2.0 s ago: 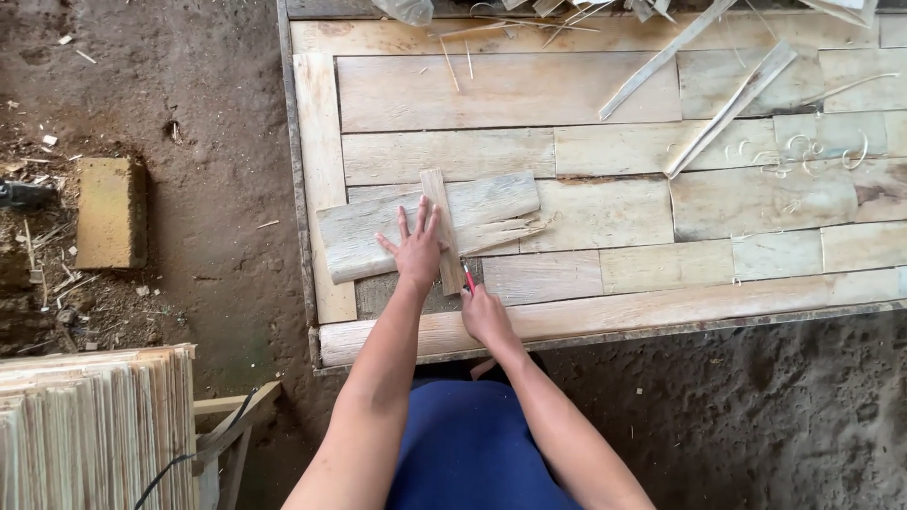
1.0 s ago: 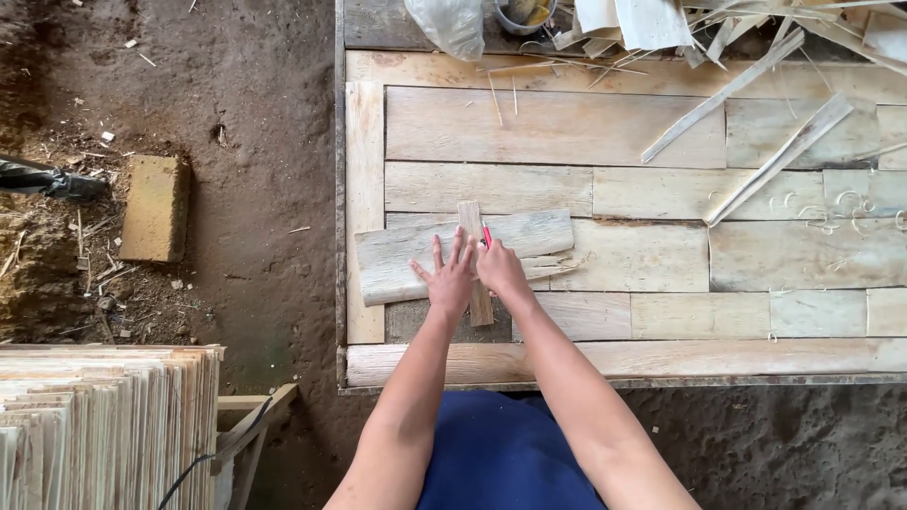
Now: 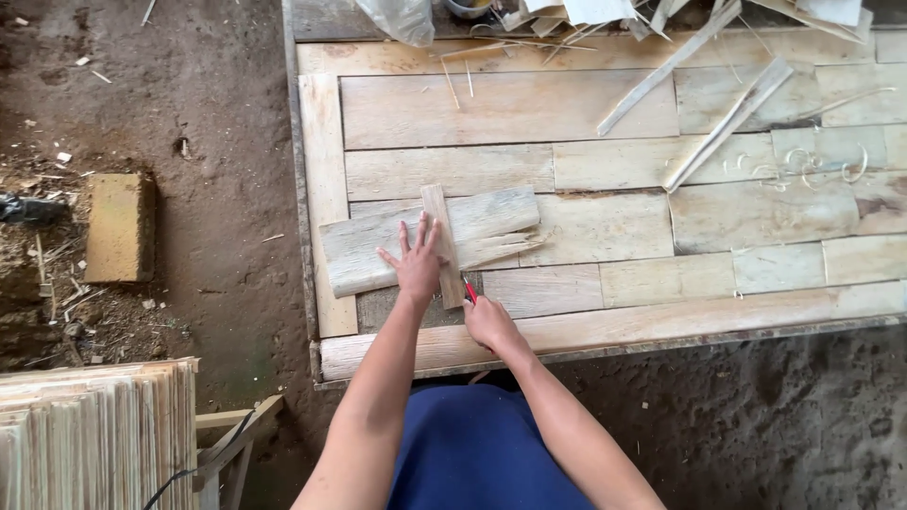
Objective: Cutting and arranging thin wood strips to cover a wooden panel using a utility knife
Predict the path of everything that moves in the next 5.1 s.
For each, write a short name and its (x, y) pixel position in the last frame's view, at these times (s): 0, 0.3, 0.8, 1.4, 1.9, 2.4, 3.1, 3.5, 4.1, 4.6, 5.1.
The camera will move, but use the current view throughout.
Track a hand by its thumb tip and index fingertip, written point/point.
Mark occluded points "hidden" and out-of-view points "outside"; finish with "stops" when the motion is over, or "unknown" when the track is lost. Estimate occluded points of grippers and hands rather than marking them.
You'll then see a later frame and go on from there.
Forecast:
red utility knife: (469, 292) (467, 273) (545, 254) (611, 265) (603, 280) stops
short narrow wood strip: (442, 245) (443, 245) (536, 212) (620, 236) stops
wide pale veneer sheet: (404, 241) (404, 241) (427, 241) (437, 239) (447, 249) (461, 249) (416, 201) (421, 208) (420, 210) (458, 208) (433, 237)
left hand: (446, 262)/(437, 224) (447, 259)/(433, 221) (434, 233)/(426, 207) (436, 217)/(436, 208) (461, 201)/(455, 206) (488, 194)/(480, 197) (487, 222)/(482, 225) (499, 240)/(492, 252) (488, 250)/(492, 254) (451, 186)/(429, 152) (438, 171)/(437, 185)
right hand: (464, 302)/(472, 316) (440, 301)/(472, 283) (517, 267)/(542, 257) (596, 257)/(624, 252) (540, 212)/(556, 195) (484, 240)/(466, 242) (511, 215)/(511, 205) (485, 213)/(505, 191) (482, 204)/(494, 196) (541, 193)/(531, 188) (533, 196)/(520, 197)

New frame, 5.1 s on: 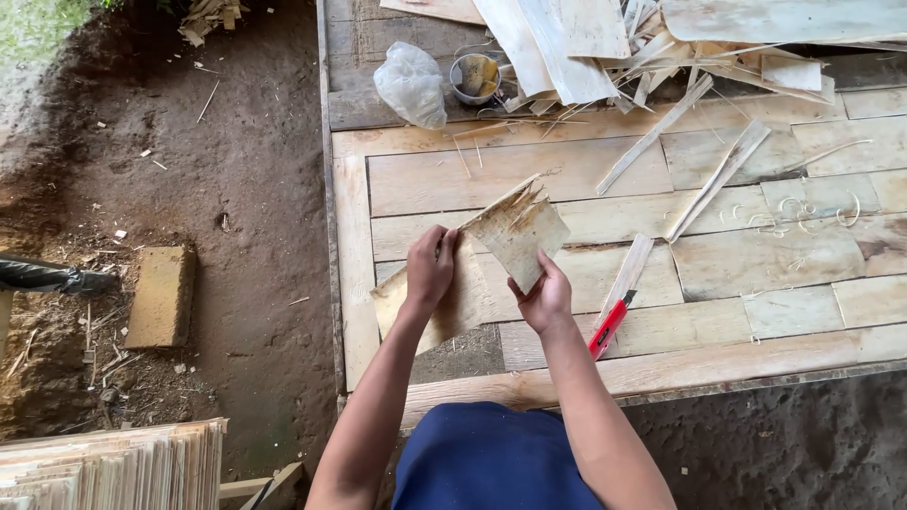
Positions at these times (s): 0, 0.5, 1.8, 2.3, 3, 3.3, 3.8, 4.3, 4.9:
red utility knife: (611, 324) (611, 324) (552, 280) (438, 274) (428, 273) (429, 274) (450, 293) (505, 288) (496, 281)
wide pale veneer sheet: (451, 288) (447, 289) (425, 305) stops
left hand: (454, 230)/(453, 243) (456, 240)/(459, 245) (423, 277)/(416, 267) (424, 298)/(417, 274) (426, 296)/(417, 272) (426, 297)/(416, 272) (427, 298)/(417, 272) (434, 273)/(429, 274) (448, 268)/(446, 269)
right hand: (539, 248)/(528, 251) (559, 259)/(556, 262) (546, 286)/(542, 296) (439, 291)/(447, 295) (435, 296)/(441, 297) (437, 298)/(442, 298) (449, 308)/(460, 311) (484, 300)/(498, 300) (474, 273)/(484, 283)

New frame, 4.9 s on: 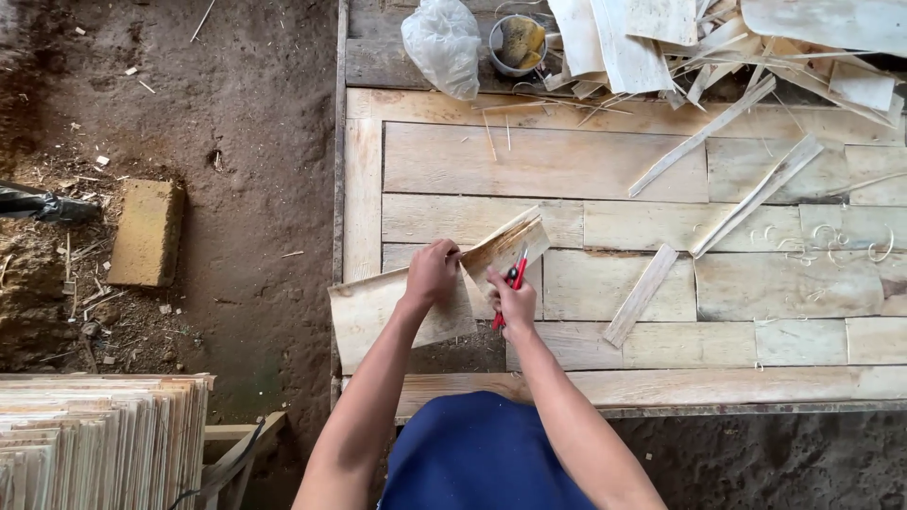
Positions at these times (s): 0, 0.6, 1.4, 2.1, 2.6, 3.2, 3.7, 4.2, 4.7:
red utility knife: (513, 286) (473, 275) (456, 267) (466, 282) (535, 294) (545, 284) (580, 162) (588, 280) (555, 314)
wide pale veneer sheet: (425, 297) (434, 287) (431, 286) (435, 283) (435, 282) (411, 306) (414, 302) (418, 304) (389, 369)
splintered brown-stained veneer piece: hidden hidden hidden hidden hidden (544, 226) (539, 95) (650, 14) (650, 14)
left hand: (460, 257)/(457, 258) (438, 283)/(438, 261) (443, 291)/(437, 259) (433, 284)/(437, 253) (462, 248)/(460, 247) (460, 262)/(458, 237) (428, 277)/(427, 259) (419, 268)/(421, 264) (394, 313)/(393, 305)
right hand: (489, 271)/(497, 281) (463, 288)/(472, 295) (450, 284)/(461, 286) (452, 301)/(467, 307) (521, 291)/(517, 303) (533, 261)/(539, 271) (562, 143)/(570, 153) (565, 276)/(572, 273) (539, 319)/(540, 316)

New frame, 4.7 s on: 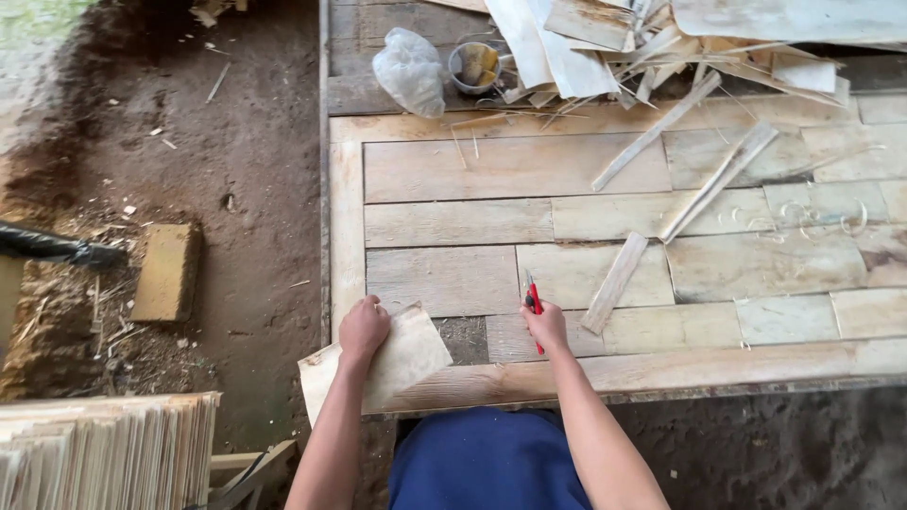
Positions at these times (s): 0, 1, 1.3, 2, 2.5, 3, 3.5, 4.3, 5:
red utility knife: (534, 303) (538, 288) (537, 287) (538, 290) (540, 288) (568, 248) (568, 240) stops
wide pale veneer sheet: (377, 364) (371, 365) (371, 361) (369, 361) (370, 359) (364, 320) (351, 281) (353, 278) (365, 267)
left hand: (379, 309)/(379, 303) (375, 319)/(376, 287) (375, 318)/(376, 285) (373, 318)/(377, 285) (370, 315)/(373, 285) (373, 273)/(372, 246) (373, 241)/(378, 211) (370, 238)/(376, 213) (377, 226)/(377, 198)
right hand: (519, 309)/(521, 307) (523, 295)/(526, 290) (524, 294)/(525, 289) (524, 294)/(526, 290) (524, 291)/(528, 287) (553, 251)/(559, 248) (552, 245)/(563, 240) stops

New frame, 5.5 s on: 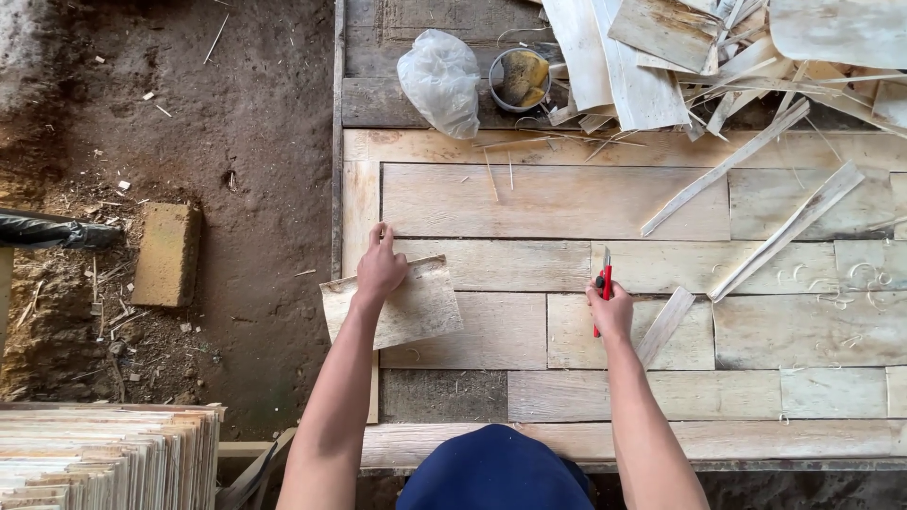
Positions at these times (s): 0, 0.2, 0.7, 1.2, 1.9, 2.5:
red utility knife: (604, 285) (604, 285) (617, 288) (671, 355) (716, 412) (698, 406)
short narrow wood strip: (662, 329) (662, 329) (662, 329) (655, 336) (709, 356) (714, 355)
wide pale veneer sheet: (391, 303) (389, 304) (387, 310) (401, 363) (422, 439) (444, 418)
left hand: (401, 261)/(393, 232) (400, 262)/(393, 233) (398, 266)/(396, 241) (387, 302)/(389, 304) (406, 378)/(415, 379) (436, 353)/(429, 363)
right hand: (588, 289)/(593, 282) (587, 289)/(592, 281) (602, 286)/(610, 285) (640, 356)/(657, 358) (698, 391)/(706, 397) (666, 387)/(677, 398)

